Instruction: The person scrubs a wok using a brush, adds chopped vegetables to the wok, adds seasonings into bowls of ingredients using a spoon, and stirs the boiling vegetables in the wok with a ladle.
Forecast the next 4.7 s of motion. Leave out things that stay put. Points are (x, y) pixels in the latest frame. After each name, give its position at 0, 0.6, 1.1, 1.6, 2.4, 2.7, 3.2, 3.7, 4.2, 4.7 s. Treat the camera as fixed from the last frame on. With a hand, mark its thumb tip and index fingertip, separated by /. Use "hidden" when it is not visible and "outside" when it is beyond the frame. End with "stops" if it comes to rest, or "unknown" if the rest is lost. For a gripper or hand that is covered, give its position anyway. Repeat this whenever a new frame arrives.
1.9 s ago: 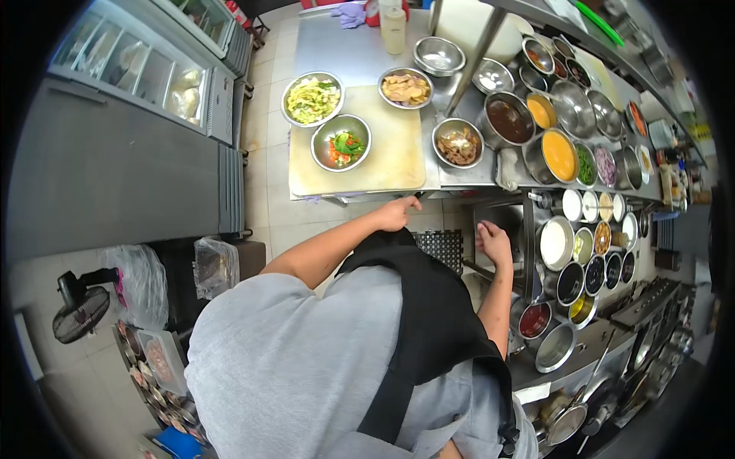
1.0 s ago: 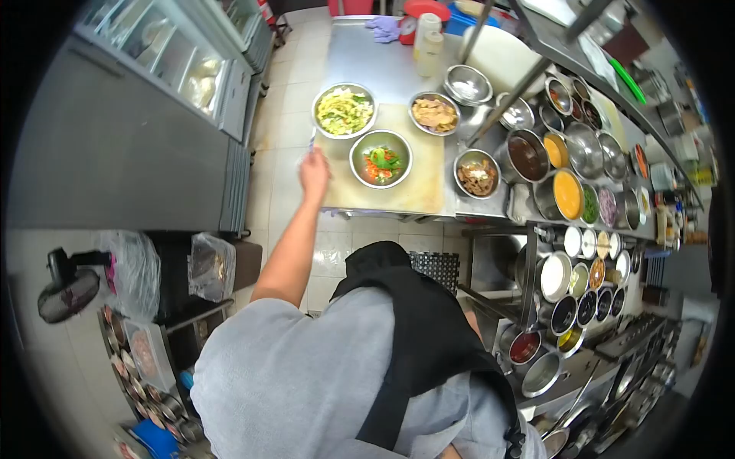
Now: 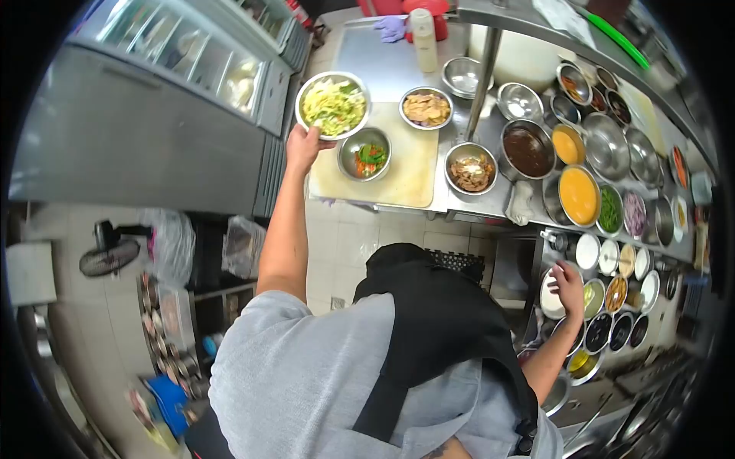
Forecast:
steel bowl of chopped green vegetables: (333, 106) (517, 238) (545, 238) (570, 243) (602, 258) (606, 259) (570, 261) (587, 261) (615, 258) (559, 247)
small metal seasoning spoon: hidden (616, 258) (620, 272) (617, 277) (641, 282) (640, 285) (630, 272) (632, 278) (652, 282) (632, 265)
left hand: (317, 126)/(322, 124) (487, 237)/(490, 230) (521, 237)/(521, 234) (551, 241)/(550, 239) (590, 254)/(588, 252) (595, 257)/(592, 254) (553, 255)/(553, 250) (571, 257)/(571, 254) (606, 255)/(603, 252) (539, 246)/(538, 242)
right hand: (556, 267)/(556, 261) (617, 252)/(625, 256) (620, 274)/(618, 271) (620, 275)/(615, 273) (641, 286)/(639, 281) (639, 291)/(639, 287) (631, 274)/(626, 274) (634, 282)/(632, 278) (650, 289)/(650, 284) (633, 269)/(631, 270)

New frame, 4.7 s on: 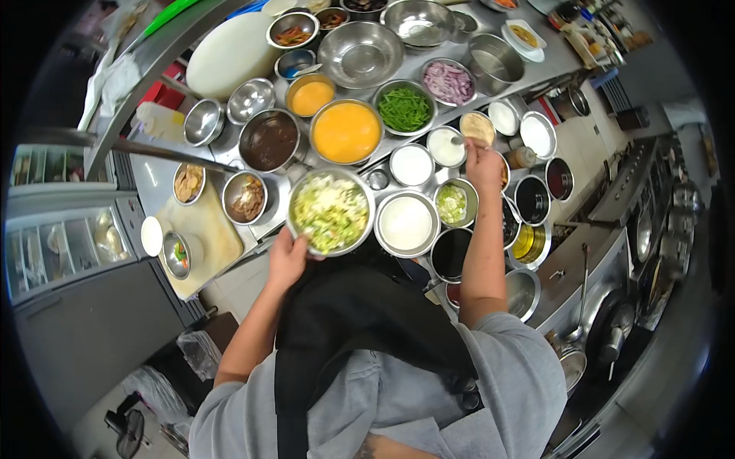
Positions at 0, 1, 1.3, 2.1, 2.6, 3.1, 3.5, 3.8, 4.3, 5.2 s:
steel bowl of chopped green vegetables: (331, 212) (141, 244) (146, 239) (146, 239) (146, 239) (146, 239) (146, 239) hidden hidden hidden
white kitchen cloth: (299, 173) (299, 173) (299, 173) (299, 173) (299, 173) (299, 173) (317, 189) (357, 272) (386, 373) (403, 422)
left hand: (304, 234)/(308, 225) (144, 260)/(149, 256) (144, 263)/(154, 272) (372, 384)/(401, 437) (470, 411)/(462, 444) (374, 272)/(370, 269) (317, 182)/(303, 181) (356, 285)/(361, 254) (395, 367)/(404, 360) (412, 418)/(412, 414)
right hand: (469, 144)/(470, 146) (277, 258)/(303, 257) (272, 300)/(293, 293) (345, 403)/(364, 362) (415, 406)/(432, 385) (366, 337)/(375, 315) (349, 310)/(364, 300) (358, 299)/(371, 285) (388, 391)/(399, 380) (405, 434)/(412, 428)

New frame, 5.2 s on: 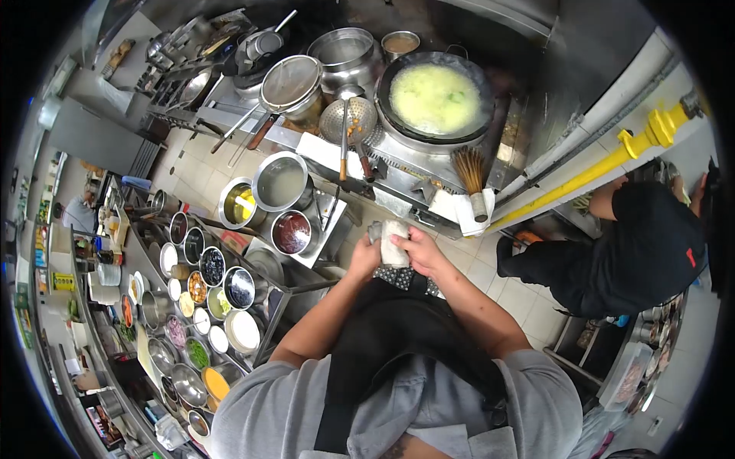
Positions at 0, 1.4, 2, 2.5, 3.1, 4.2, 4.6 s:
white kitchen cloth: (392, 243) (314, 192) (328, 190) (331, 201) (336, 186) (317, 199) (343, 181)
long metal ladle with wooden handle: (346, 131) (437, 114) (422, 140) (441, 57) (461, 152) (469, 103) (461, 126)
left hand: (383, 233)/(387, 230) (321, 185)/(322, 190) (328, 175)/(340, 184) (332, 191)/(341, 196) (340, 178)/(347, 183) (320, 194)/(327, 196) (343, 177)/(352, 180)
right hand: (393, 238)/(389, 228) (414, 159)/(421, 164) (413, 149)/(411, 159) (416, 70)/(418, 69) (450, 170)/(455, 178) (449, 117)/(460, 118) (448, 138)/(453, 142)

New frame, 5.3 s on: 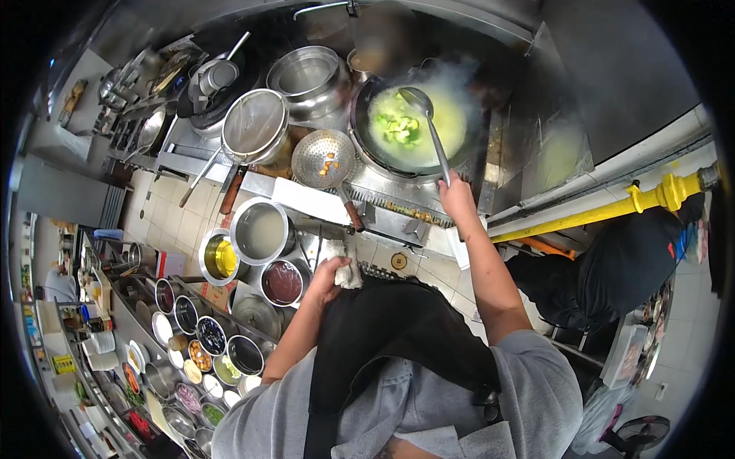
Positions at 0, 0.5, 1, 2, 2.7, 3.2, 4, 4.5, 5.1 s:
white kitchen cloth: (341, 264) (350, 271) (323, 255) (327, 225) (338, 240) (340, 246) (326, 243) (327, 223) (334, 231)
long metal ladle with wooden handle: (436, 142) (438, 148) (428, 143) (426, 187) (457, 188) (464, 186) (437, 89) (467, 174) (386, 130)
left hand: (347, 259)/(351, 257) (352, 264)/(356, 264) (331, 253)/(334, 252) (330, 222)/(337, 219) (343, 238)/(351, 231) (344, 242)/(350, 239) (327, 241)/(333, 232) (329, 220)/(337, 216) (336, 227)/(343, 222)
right hand: (442, 183)/(448, 182) (440, 181)/(447, 176) (434, 156)/(432, 160) (425, 204)/(432, 199) (459, 219)/(461, 221) (466, 208)/(468, 210) (418, 99)/(420, 105) (469, 207)/(471, 208) (398, 133)/(390, 139)

